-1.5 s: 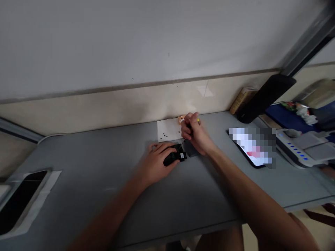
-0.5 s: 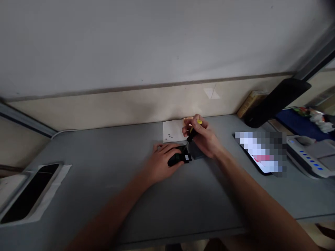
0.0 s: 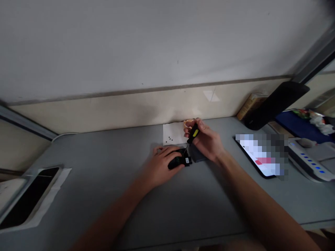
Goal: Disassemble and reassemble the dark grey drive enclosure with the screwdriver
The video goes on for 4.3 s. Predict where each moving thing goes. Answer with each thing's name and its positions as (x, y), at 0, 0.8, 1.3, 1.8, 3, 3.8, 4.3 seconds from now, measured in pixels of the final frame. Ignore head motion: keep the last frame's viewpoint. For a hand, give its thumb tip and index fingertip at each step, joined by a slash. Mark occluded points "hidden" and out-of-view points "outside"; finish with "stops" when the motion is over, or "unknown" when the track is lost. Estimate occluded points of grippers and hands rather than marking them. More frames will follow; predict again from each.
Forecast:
black and yellow screwdriver: (194, 133) (203, 127) (201, 128) (199, 130) (196, 130) (204, 127) (194, 133)
left hand: (182, 163)/(182, 158) (182, 163)/(182, 158) (183, 164)/(183, 158) (183, 164)/(183, 157) (182, 163)/(183, 157) (179, 161)/(182, 157) (171, 149)/(172, 146)
right hand: (197, 118)/(197, 126) (195, 118)/(197, 130) (193, 121)/(196, 130) (190, 124)/(198, 129) (201, 114)/(193, 127) (204, 111)/(202, 127) (195, 114)/(192, 131)

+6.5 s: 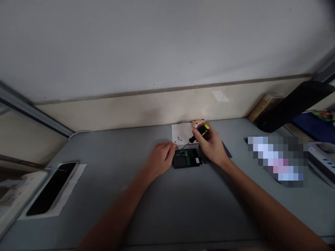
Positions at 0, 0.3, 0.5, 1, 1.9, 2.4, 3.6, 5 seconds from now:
black and yellow screwdriver: (197, 135) (196, 136) (194, 133) (187, 129) (189, 132) (189, 133) (195, 133) (200, 154)
dark grey enclosure cover: (227, 151) (227, 151) (227, 151) (227, 151) (227, 151) (227, 151) (227, 151) (190, 155)
left hand: (174, 145)/(177, 151) (175, 146)/(177, 153) (176, 148)/(178, 154) (176, 148)/(177, 154) (175, 149)/(176, 154) (176, 148)/(178, 154) (177, 150)/(179, 154) (184, 169)/(186, 144)
right hand: (192, 130)/(195, 132) (190, 131)/(195, 134) (186, 130)/(195, 133) (177, 123)/(182, 124) (197, 115)/(190, 123) (191, 120)/(190, 126) (188, 121)/(195, 127) (199, 165)/(188, 153)

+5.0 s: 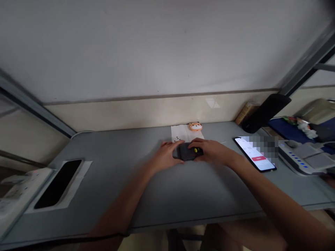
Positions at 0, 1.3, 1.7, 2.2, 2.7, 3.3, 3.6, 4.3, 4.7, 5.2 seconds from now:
black and yellow screwdriver: (197, 150) (199, 132) (202, 132) (200, 134) (199, 135) (200, 134) (199, 132) (204, 131) (206, 134) (207, 134)
dark grey drive enclosure body with circuit board: (185, 153) (188, 148) (188, 147) (189, 148) (189, 147) (189, 147) (189, 147) (182, 148) (185, 148) (185, 147)
left hand: (183, 164)/(184, 142) (179, 146)/(179, 152) (173, 142)/(178, 141) (176, 148)/(179, 146) (177, 148)/(180, 146) (178, 148)/(180, 148) (180, 149)/(181, 149) (171, 148)/(176, 147) (181, 146)/(185, 145) (183, 147)/(187, 145)
right hand: (196, 160)/(186, 150) (203, 123)/(199, 131) (210, 119)/(203, 129) (206, 121)/(199, 131) (204, 122)/(198, 132) (205, 121)/(200, 132) (204, 122)/(199, 130) (209, 120)/(203, 130) (210, 121)/(208, 130) (211, 121)/(210, 130)

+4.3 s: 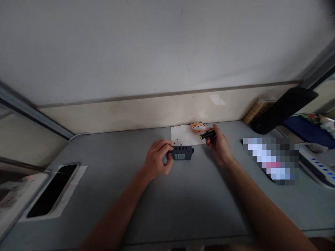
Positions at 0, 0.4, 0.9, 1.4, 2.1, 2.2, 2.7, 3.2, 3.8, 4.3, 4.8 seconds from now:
black and yellow screwdriver: (206, 135) (209, 137) (210, 137) (211, 137) (210, 137) (210, 138) (206, 135) (198, 135) (207, 132) (207, 133) (211, 133)
dark grey drive enclosure body with circuit board: (181, 153) (184, 153) (185, 153) (186, 152) (187, 153) (187, 153) (187, 154) (185, 155) (190, 155) (191, 157) (189, 154)
left hand: (169, 154)/(175, 153) (180, 152)/(185, 150) (182, 153)/(187, 151) (182, 153)/(187, 151) (183, 152)/(187, 152) (183, 153)/(188, 151) (184, 156)/(191, 153) (177, 159)/(184, 150) (180, 150)/(179, 151) (187, 173)/(189, 148) (179, 150)/(178, 159)
right hand: (213, 122)/(206, 133) (214, 122)/(211, 133) (215, 122)/(213, 133) (217, 121)/(214, 132) (214, 123)/(212, 132) (214, 123)/(212, 132) (212, 122)/(208, 132) (202, 127)/(199, 132) (216, 120)/(210, 130) (216, 121)/(209, 131) (221, 119)/(214, 129)

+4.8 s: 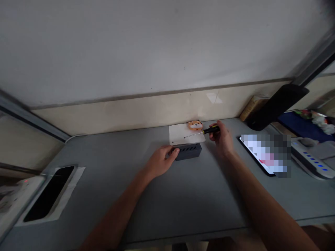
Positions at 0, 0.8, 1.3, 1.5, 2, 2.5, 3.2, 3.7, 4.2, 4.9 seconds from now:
black and yellow screwdriver: (208, 130) (201, 135) (198, 133) (194, 136) (195, 135) (209, 131) (210, 133) (215, 131) stops
dark grey drive enclosure body with circuit board: (187, 151) (188, 151) (188, 151) (187, 152) (189, 151) (181, 153) (184, 153) (185, 153) (180, 152) (178, 153)
left hand: (178, 148)/(176, 158) (171, 148)/(178, 147) (166, 149)/(178, 150) (164, 150)/(178, 149) (175, 152)/(183, 149) (170, 155)/(176, 152) (180, 155)/(189, 147) (180, 155)/(187, 148) (167, 146)/(172, 145) (167, 147)/(173, 146)
right hand: (217, 117)/(211, 127) (207, 122)/(201, 131) (202, 122)/(198, 131) (199, 125)/(195, 133) (198, 126)/(194, 132) (214, 119)/(212, 128) (214, 118)/(211, 129) (221, 116)/(218, 127) (225, 117)/(221, 127) (224, 118)/(221, 127)

